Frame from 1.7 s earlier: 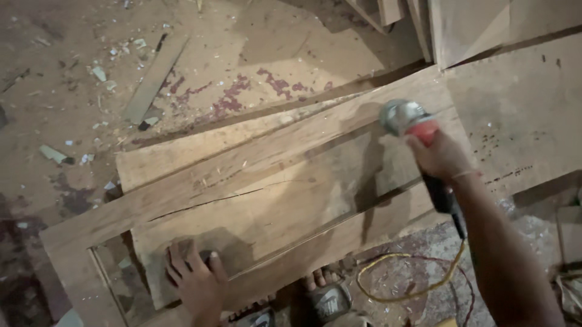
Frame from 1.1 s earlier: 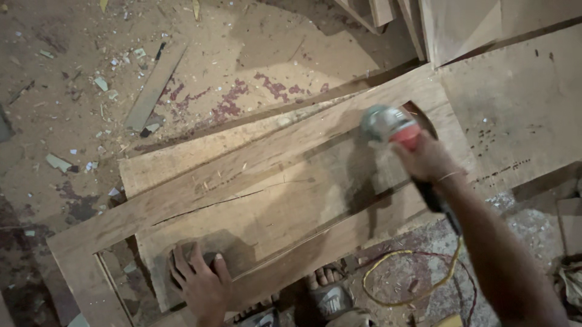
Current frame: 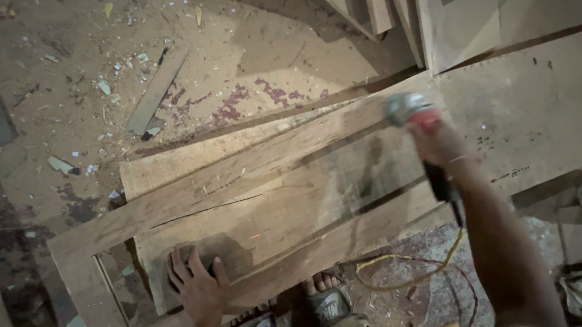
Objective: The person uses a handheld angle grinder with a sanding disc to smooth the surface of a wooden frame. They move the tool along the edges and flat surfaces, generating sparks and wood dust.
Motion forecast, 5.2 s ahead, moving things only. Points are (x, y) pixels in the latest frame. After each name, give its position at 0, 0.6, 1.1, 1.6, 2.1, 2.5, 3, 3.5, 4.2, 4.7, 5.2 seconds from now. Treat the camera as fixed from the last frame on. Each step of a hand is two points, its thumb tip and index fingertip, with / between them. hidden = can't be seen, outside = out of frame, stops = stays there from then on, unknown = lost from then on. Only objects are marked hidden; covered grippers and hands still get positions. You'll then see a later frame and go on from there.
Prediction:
red and black angle grinder: (428, 136) (439, 124) (452, 131) (440, 123) (492, 160) (488, 212) (497, 204) (488, 199) (429, 262) (488, 219) (426, 259)
right hand: (409, 127)/(412, 131) (421, 114)/(425, 117) (434, 123)/(449, 121) (419, 115)/(422, 109) (471, 144)/(465, 140) (471, 196)/(473, 193) (483, 188)/(483, 189) (475, 185)/(474, 181) (411, 260)/(427, 257) (473, 206)/(469, 203) (416, 253)/(431, 253)

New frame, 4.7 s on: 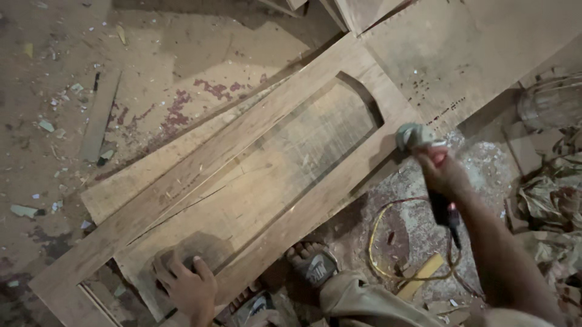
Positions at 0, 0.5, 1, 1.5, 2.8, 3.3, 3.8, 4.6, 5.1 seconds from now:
red and black angle grinder: (436, 166) (388, 215) (429, 166) (428, 127) (203, 198) (294, 146) (301, 150) (209, 229) (234, 204)
left hand: (196, 259)/(172, 255) (194, 260)/(170, 251) (196, 255)/(172, 251) (198, 256)/(175, 252) (192, 266)/(175, 262) (191, 265)/(175, 259) (222, 267)/(225, 255) (223, 243)/(245, 242) (243, 217)/(270, 223)
right hand: (421, 157)/(419, 156) (378, 212)/(392, 208) (416, 163)/(421, 161) (410, 121)/(412, 119) (189, 214)/(204, 192) (278, 151)/(287, 139) (291, 149)/(295, 148) (187, 238)/(196, 235) (213, 205)/(221, 204)

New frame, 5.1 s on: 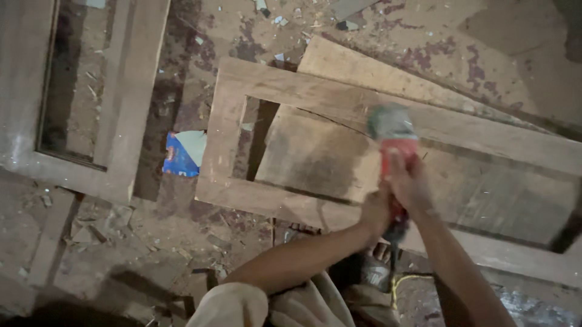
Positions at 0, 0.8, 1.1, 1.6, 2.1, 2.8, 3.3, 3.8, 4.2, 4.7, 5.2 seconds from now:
red and black angle grinder: (397, 163) (362, 134) (414, 156) (470, 193) (468, 194) (424, 157) (280, 105) (256, 125) (258, 141) (258, 117) (267, 124)
left hand: (385, 179)/(398, 205) (356, 156)/(379, 179) (403, 166)/(416, 190) (456, 211)/(467, 233) (464, 223)/(472, 241) (420, 175)/(435, 197) (282, 126)/(306, 133) (268, 136)/(293, 137) (278, 146)/(299, 144) (275, 140)/(305, 146) (280, 144)/(303, 139)
right hand: (392, 150)/(386, 153) (357, 128)/(361, 129) (408, 135)/(405, 142) (473, 174)/(462, 179) (521, 191)/(511, 191) (430, 147)/(422, 148) (255, 95)/(269, 95) (233, 120)/(252, 111) (234, 140)/(255, 127) (234, 126)/(256, 117) (247, 131)/(266, 118)

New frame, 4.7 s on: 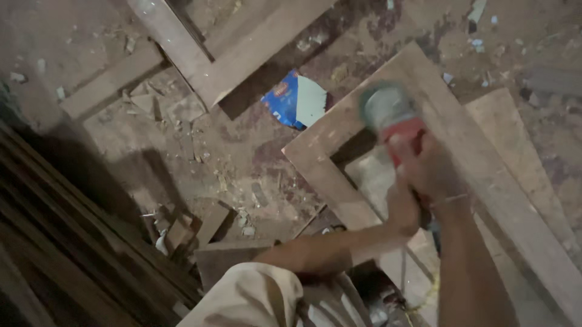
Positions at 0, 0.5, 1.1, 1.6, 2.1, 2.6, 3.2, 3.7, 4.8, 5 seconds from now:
red and black angle grinder: (406, 147) (408, 157) (400, 159) (414, 137) (422, 148) (432, 157) (423, 153) (430, 156) (385, 180) (396, 179)
left hand: (399, 174)/(421, 199) (399, 180)/(423, 191) (408, 188)/(435, 195) (406, 166)/(436, 185) (408, 171)/(431, 194) (410, 182)/(429, 206) (412, 184)/(434, 197) (417, 190)/(439, 201) (430, 243)/(432, 221) (437, 239)/(438, 223)
right hand: (394, 144)/(407, 146) (396, 156)/(412, 152) (393, 167)/(411, 157) (407, 134)/(424, 135) (413, 140)/(427, 141) (418, 147)/(427, 150) (410, 145)/(423, 149) (418, 147)/(428, 150) (382, 183)/(393, 174) (388, 178)/(401, 178)

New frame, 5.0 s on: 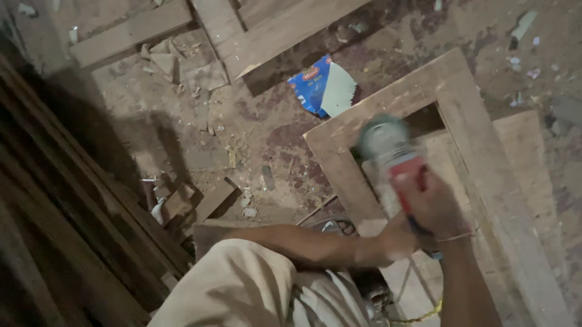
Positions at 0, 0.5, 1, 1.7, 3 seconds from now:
red and black angle grinder: (408, 180) (405, 182) (367, 175) (408, 156) (368, 168)
left hand: (438, 243)/(441, 228) (425, 245)/(427, 235) (405, 230)/(408, 221) (428, 213)/(431, 206) (403, 212)/(412, 211)
right hand: (404, 177)/(413, 179) (395, 178)/(407, 179) (350, 180)/(365, 172) (397, 149)/(410, 147) (358, 173)/(372, 164)

